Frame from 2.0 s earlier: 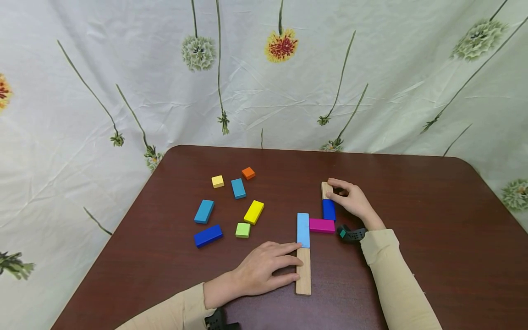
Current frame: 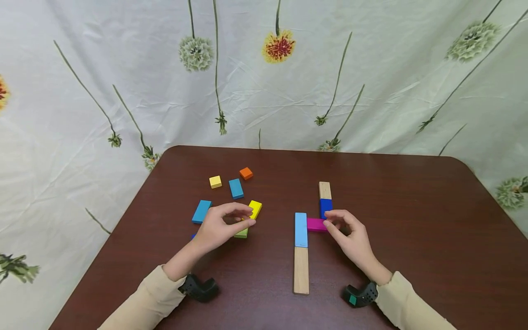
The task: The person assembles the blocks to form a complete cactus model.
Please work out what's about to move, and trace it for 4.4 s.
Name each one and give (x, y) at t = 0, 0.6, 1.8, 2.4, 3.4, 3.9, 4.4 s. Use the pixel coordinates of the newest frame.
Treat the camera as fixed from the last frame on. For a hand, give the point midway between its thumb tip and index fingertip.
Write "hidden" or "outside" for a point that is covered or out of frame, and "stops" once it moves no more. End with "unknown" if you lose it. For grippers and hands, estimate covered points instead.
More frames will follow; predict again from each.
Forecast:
small lime green block: (241, 234) (241, 230) (251, 215) (276, 198) (299, 199) (300, 205) (300, 206)
left hand: (243, 218) (233, 225) (241, 214) (265, 197) (290, 198) stops
right hand: (315, 219) (296, 244) (291, 249) stops

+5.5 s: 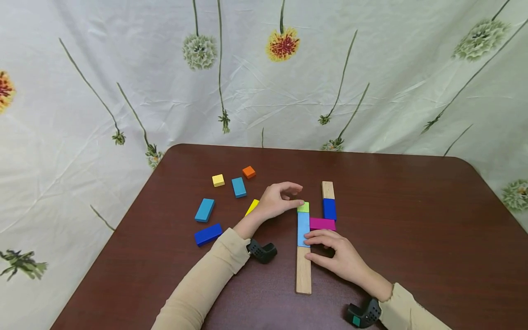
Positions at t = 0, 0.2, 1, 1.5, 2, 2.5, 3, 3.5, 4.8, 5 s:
bright yellow rectangular block: (252, 207) (252, 207) (252, 207) (258, 210) (260, 207) (262, 204) (282, 190) (298, 185) (303, 192) (303, 193)
left hand: (291, 194) (281, 183) (252, 192) (248, 205) (251, 204) (254, 202) (272, 187) (288, 183) (292, 188) (292, 189)

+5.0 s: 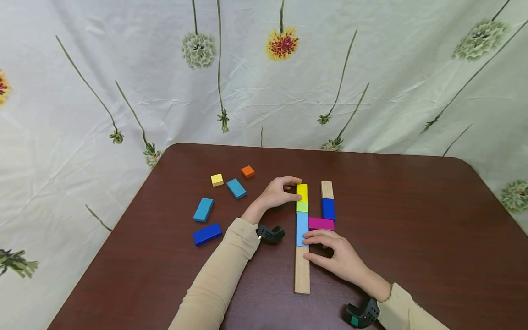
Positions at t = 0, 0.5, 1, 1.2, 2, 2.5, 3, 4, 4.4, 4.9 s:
teal rectangular block: (237, 189) (237, 189) (237, 189) (237, 189) (237, 189) (237, 189) (237, 189) (241, 188) (246, 184) (272, 174)
left hand: (291, 189) (291, 188) (288, 190) (288, 191) (277, 180) (239, 170) (228, 175) (231, 186) (237, 181) (262, 172)

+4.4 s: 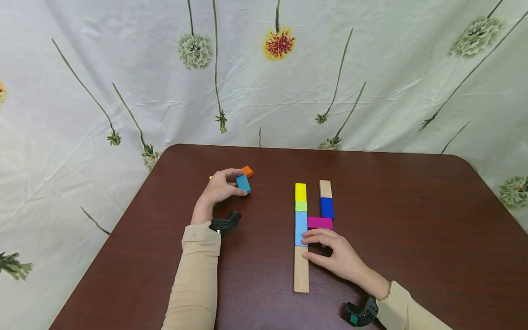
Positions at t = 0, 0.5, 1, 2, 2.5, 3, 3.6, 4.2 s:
teal rectangular block: (243, 184) (269, 174) (287, 172) (297, 172) (296, 174) (298, 175) stops
left hand: (235, 181) (260, 172) (278, 171) (287, 170) (286, 170) (286, 171) (289, 173) (283, 170)

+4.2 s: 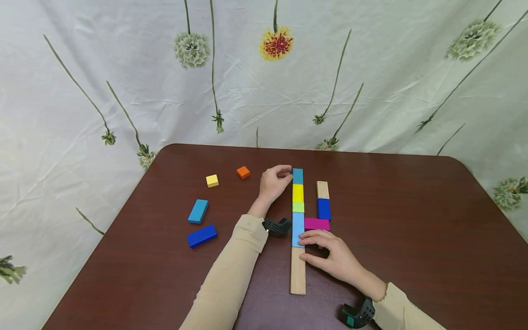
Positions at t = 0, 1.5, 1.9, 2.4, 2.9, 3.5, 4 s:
small orange block: (243, 172) (243, 172) (244, 172) (252, 165) (278, 158) (297, 159) (298, 163)
left hand: (281, 170) (232, 166) (233, 170) (240, 164) (265, 157) (285, 157) (286, 160)

